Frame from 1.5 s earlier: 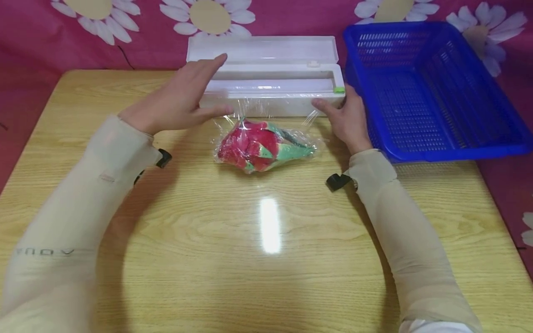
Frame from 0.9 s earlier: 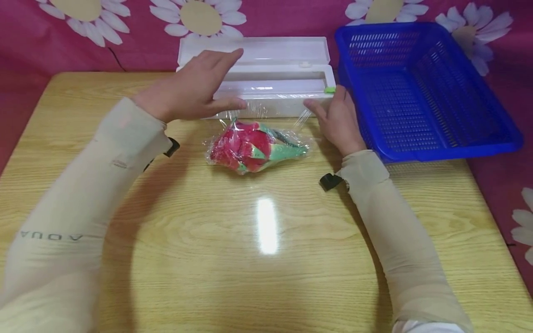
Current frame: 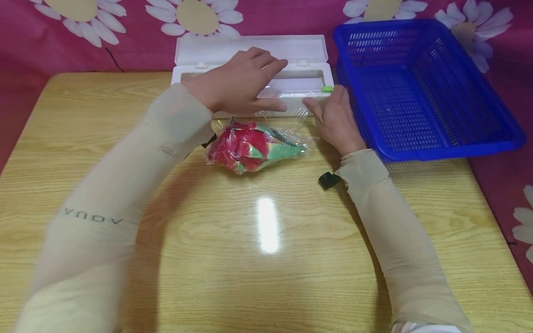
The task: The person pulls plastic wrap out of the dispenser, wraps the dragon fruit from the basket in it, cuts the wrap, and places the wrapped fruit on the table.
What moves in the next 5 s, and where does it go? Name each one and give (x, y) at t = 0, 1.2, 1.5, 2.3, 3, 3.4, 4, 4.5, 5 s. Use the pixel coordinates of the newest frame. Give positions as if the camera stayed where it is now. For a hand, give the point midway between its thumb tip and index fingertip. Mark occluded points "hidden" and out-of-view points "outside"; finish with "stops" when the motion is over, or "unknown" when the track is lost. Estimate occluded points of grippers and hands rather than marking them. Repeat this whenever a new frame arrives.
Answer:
green cutter slider: (327, 89) (329, 91) hidden hidden hidden hidden hidden (305, 93) hidden
left hand: (289, 88) (328, 97) (334, 90) (334, 87) (324, 82) (320, 82) (313, 84) (309, 83) (303, 84)

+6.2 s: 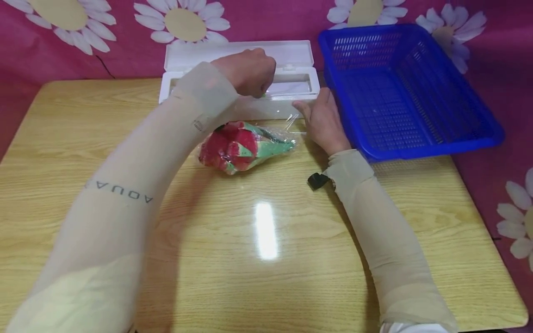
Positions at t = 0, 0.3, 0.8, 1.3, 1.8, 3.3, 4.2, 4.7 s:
green cutter slider: (266, 94) (260, 94) (249, 95) (243, 95) (236, 96) (202, 97) (187, 98) (176, 98)
left hand: (266, 94) (257, 96) (249, 100) (246, 101) (240, 101) (208, 103) (193, 101) (182, 103)

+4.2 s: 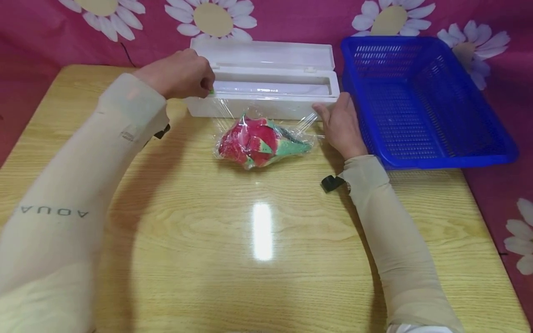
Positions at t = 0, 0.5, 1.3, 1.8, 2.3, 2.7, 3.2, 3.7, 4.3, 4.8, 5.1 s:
green cutter slider: (211, 93) (199, 92) (189, 90) stops
left hand: (216, 96) (204, 97) (194, 93) (194, 90) (193, 113) (214, 114) (222, 114) (223, 110) (233, 106) (230, 100) (233, 101)
right hand: (327, 104) (327, 104) (327, 103) (328, 103) (324, 117) (319, 118) (313, 111) (310, 106) (304, 103) (308, 96) (308, 96)

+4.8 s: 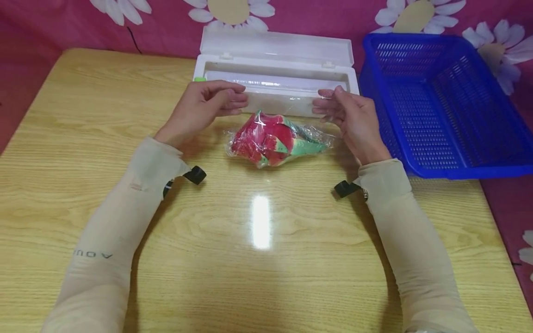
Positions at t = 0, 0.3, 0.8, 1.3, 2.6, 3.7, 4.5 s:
clear plastic wrap sheet: (279, 113) (279, 112) (279, 113) (278, 114) (271, 133) stops
left hand: (245, 95) (248, 96) (241, 93) (235, 100) (240, 130) (239, 137) (240, 137)
right hand: (327, 94) (328, 93) (329, 93) (330, 98) (309, 137) (305, 151) (321, 153)

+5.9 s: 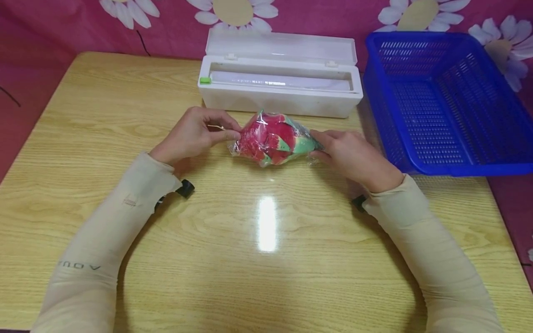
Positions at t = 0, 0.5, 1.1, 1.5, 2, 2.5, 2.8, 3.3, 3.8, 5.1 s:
left hand: (245, 136) (244, 148) (240, 143) (238, 143) (239, 144) (239, 144) (239, 144) (239, 145) (238, 149) (241, 137)
right hand: (312, 144) (313, 145) (319, 149) (318, 153) (319, 154) (319, 154) (319, 151) (323, 158) (318, 160) (317, 152)

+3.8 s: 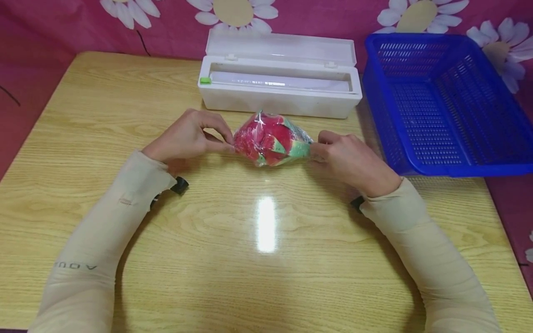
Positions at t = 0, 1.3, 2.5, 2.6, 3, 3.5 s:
left hand: (238, 149) (241, 137) stops
right hand: (317, 160) (316, 152) (320, 150) (319, 150) (313, 147) (312, 149)

